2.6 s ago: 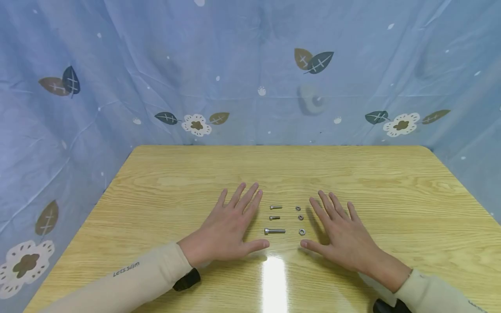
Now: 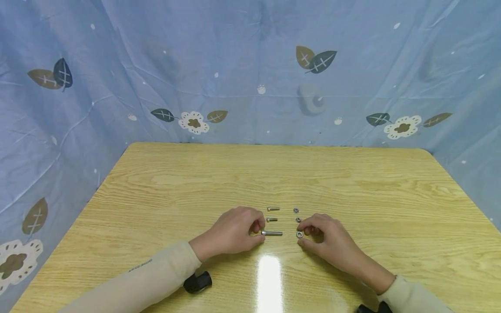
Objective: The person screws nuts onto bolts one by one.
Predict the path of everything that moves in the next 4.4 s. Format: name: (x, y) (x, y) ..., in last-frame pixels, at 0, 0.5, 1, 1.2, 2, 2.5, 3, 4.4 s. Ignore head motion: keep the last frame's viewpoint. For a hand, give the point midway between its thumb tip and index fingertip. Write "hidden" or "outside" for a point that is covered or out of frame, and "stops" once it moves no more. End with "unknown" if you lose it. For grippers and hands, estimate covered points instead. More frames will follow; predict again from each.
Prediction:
large silver bolt: (272, 233) (272, 233) (271, 233) (272, 233) (275, 225) (277, 224) (280, 224) (279, 213)
large silver hex nut: (299, 235) (299, 234) (299, 234) (300, 233) (297, 227) (294, 225) (292, 223) (291, 215)
left hand: (265, 237) (264, 237) (264, 236) (264, 235) (267, 230) (271, 229) (273, 229) (274, 213)
right hand: (300, 238) (299, 238) (300, 239) (300, 237) (300, 231) (296, 228) (293, 227) (291, 218)

